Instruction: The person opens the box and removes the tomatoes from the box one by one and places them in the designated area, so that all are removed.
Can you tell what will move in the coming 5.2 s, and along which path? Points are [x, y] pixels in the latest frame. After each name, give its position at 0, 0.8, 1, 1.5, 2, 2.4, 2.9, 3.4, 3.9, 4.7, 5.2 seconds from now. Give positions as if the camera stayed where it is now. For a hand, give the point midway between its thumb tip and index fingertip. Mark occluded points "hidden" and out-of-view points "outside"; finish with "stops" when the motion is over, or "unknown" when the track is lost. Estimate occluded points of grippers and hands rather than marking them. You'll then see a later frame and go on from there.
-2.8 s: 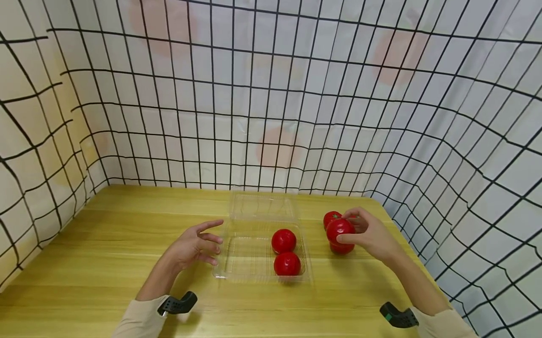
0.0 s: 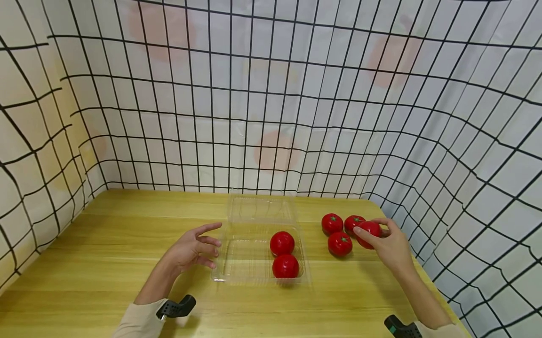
red tomato: [369, 235] [373, 233] [376, 234] [374, 237] [373, 241] [369, 244] [367, 245] stops
right hand: [367, 224] [371, 223] [369, 224] [370, 231] [370, 237] [368, 241] [366, 244] [365, 244] [365, 243] [363, 243] [371, 230]

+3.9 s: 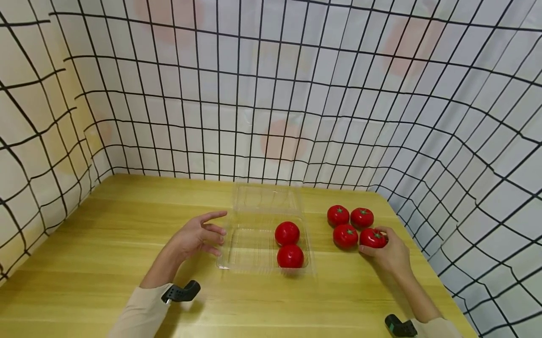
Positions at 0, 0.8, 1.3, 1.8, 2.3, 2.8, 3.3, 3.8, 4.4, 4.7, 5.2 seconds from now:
right hand: [371, 237] [370, 237] [378, 224] [346, 211] [320, 217] [301, 233] [292, 249] [290, 252] [288, 255] [285, 256] [284, 252]

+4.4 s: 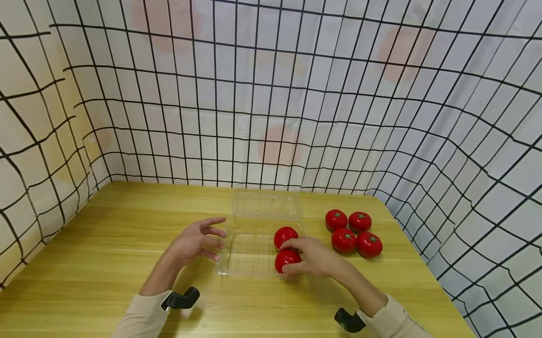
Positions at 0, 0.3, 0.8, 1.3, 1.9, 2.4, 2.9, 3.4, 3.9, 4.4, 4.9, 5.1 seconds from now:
red tomato: [288, 262] [287, 263] [283, 259] [283, 247] [290, 243] [289, 242] [287, 242] [288, 242] [286, 243] [288, 241] stops
right hand: [286, 260] [283, 260] [282, 256] [285, 239] [287, 239] [287, 240] [288, 241] [285, 242] [284, 242] [287, 239] stops

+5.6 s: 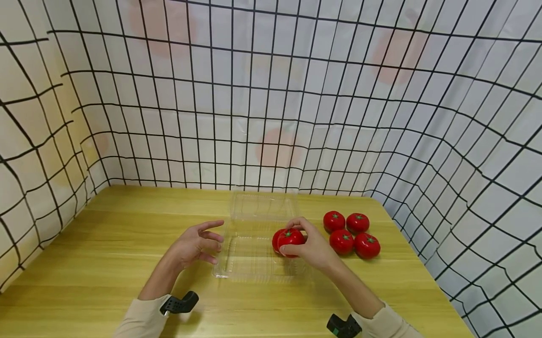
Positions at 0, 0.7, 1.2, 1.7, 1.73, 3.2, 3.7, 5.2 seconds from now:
red tomato: [291, 243] [294, 238] [311, 237] [333, 247] [334, 248] [353, 262] [353, 264] [351, 266]
right hand: [287, 236] [291, 232] [310, 233] [331, 242] [332, 243] [352, 260] [351, 261] [341, 232]

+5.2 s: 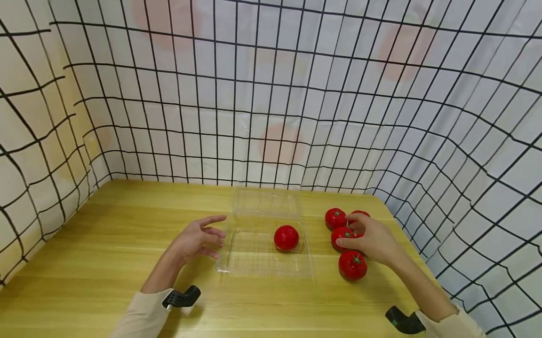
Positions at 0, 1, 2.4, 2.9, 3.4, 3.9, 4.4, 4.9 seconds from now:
red tomato: [286, 238] [286, 238] [285, 238] [285, 239] [285, 237] [284, 229] [290, 226] [296, 228]
right hand: [344, 230] [287, 220] [282, 235] [284, 238] [283, 237] [281, 228] [287, 224] [293, 225]

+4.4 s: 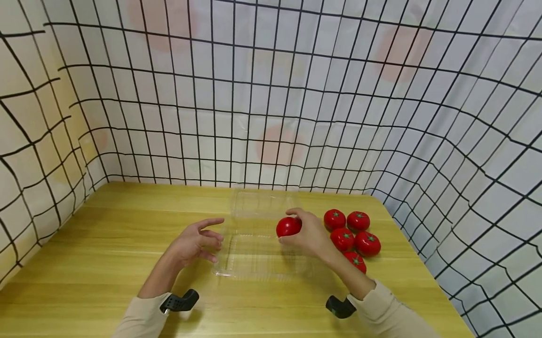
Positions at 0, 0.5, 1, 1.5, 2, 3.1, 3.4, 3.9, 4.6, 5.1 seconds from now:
red tomato: [289, 228] [295, 230] [295, 228] [295, 230] [301, 227] [346, 228] [358, 233] [376, 245] [379, 261] [379, 265]
right hand: [286, 226] [292, 227] [292, 228] [294, 228] [298, 226] [344, 226] [356, 231] [374, 243] [377, 258] [378, 261]

